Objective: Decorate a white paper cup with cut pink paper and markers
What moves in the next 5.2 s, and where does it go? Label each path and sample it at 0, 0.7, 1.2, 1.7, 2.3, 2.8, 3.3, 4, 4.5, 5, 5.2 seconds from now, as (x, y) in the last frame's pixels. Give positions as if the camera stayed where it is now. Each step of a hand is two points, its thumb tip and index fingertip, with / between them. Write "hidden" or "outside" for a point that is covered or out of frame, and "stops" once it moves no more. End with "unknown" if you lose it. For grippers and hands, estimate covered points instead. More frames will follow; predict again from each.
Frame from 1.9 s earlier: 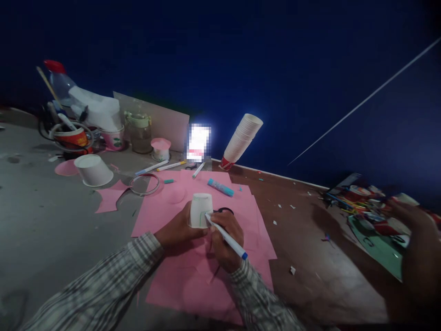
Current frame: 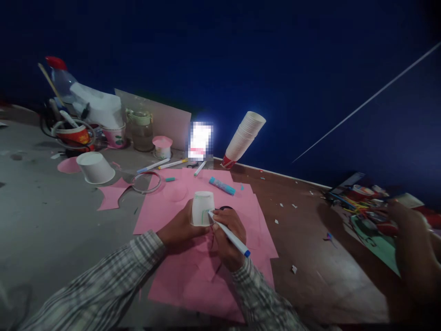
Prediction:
white marker with blue end: (229, 234) (231, 232) (227, 235) (232, 228) (239, 225) (231, 228) (240, 221) (232, 229) (236, 224) (240, 220) (244, 218)
right hand: (217, 224)/(212, 220) (220, 222)/(214, 219) (214, 227)/(209, 227) (221, 220)/(216, 217) (225, 217)/(222, 214) (215, 223)/(212, 226) (226, 214)/(223, 213) (217, 224)/(214, 226) unknown

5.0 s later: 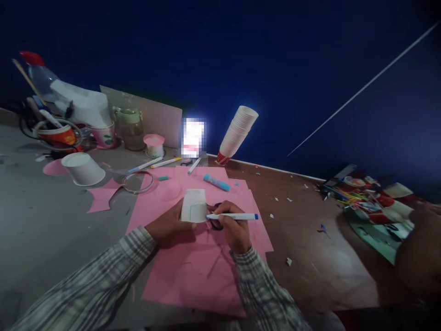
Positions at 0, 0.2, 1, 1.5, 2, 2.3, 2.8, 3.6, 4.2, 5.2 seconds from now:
white marker with blue end: (233, 216) (237, 214) (230, 218) (235, 215) (234, 219) (233, 221) (227, 224) (229, 221) (233, 219) hidden

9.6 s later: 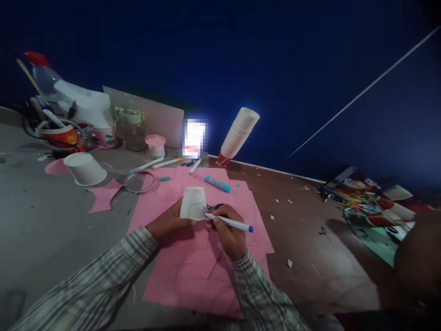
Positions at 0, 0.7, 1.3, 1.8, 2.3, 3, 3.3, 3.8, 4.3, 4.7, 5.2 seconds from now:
white marker with blue end: (229, 222) (229, 220) (229, 222) (236, 224) (224, 226) (233, 223) (225, 224) (226, 226) (220, 226) (225, 227) (219, 226)
right hand: (217, 216)/(213, 217) (214, 215)/(212, 217) (215, 216)/(212, 215) (219, 218)/(216, 217) (211, 219)/(207, 217) (218, 218)/(215, 220) (211, 219)/(207, 216) (213, 222)/(210, 225) (208, 221)/(203, 217) (213, 223)/(209, 225) (207, 221)/(203, 219)

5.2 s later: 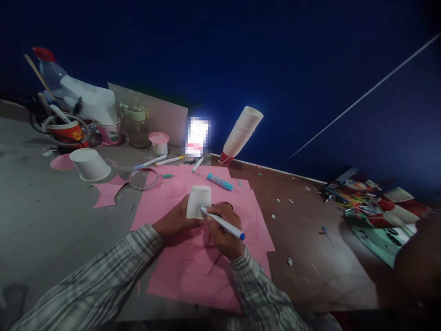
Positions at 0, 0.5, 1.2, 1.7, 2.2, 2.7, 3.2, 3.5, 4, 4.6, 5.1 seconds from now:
white marker with blue end: (223, 222) (224, 223) (232, 220) (230, 220) (228, 221) (228, 221) (240, 213) (229, 211) (233, 208) (229, 210) (229, 210)
left hand: (206, 221)/(204, 199) (207, 221)/(204, 199) (206, 220)/(204, 200) (207, 220)/(205, 201) (206, 220)/(204, 200) (206, 220)/(205, 200) (207, 223)/(205, 197) (207, 221)/(205, 198) (207, 218)/(205, 196) (205, 220)/(206, 198) (203, 206)/(209, 203)
right hand: (211, 217)/(207, 216) (212, 218)/(208, 215) (217, 215)/(214, 213) (216, 216)/(213, 220) (215, 217)/(211, 219) (214, 216)/(211, 218) (230, 200)/(228, 190) (216, 208)/(218, 192) (218, 206)/(220, 191) (215, 208)/(218, 192) (214, 206)/(216, 193)

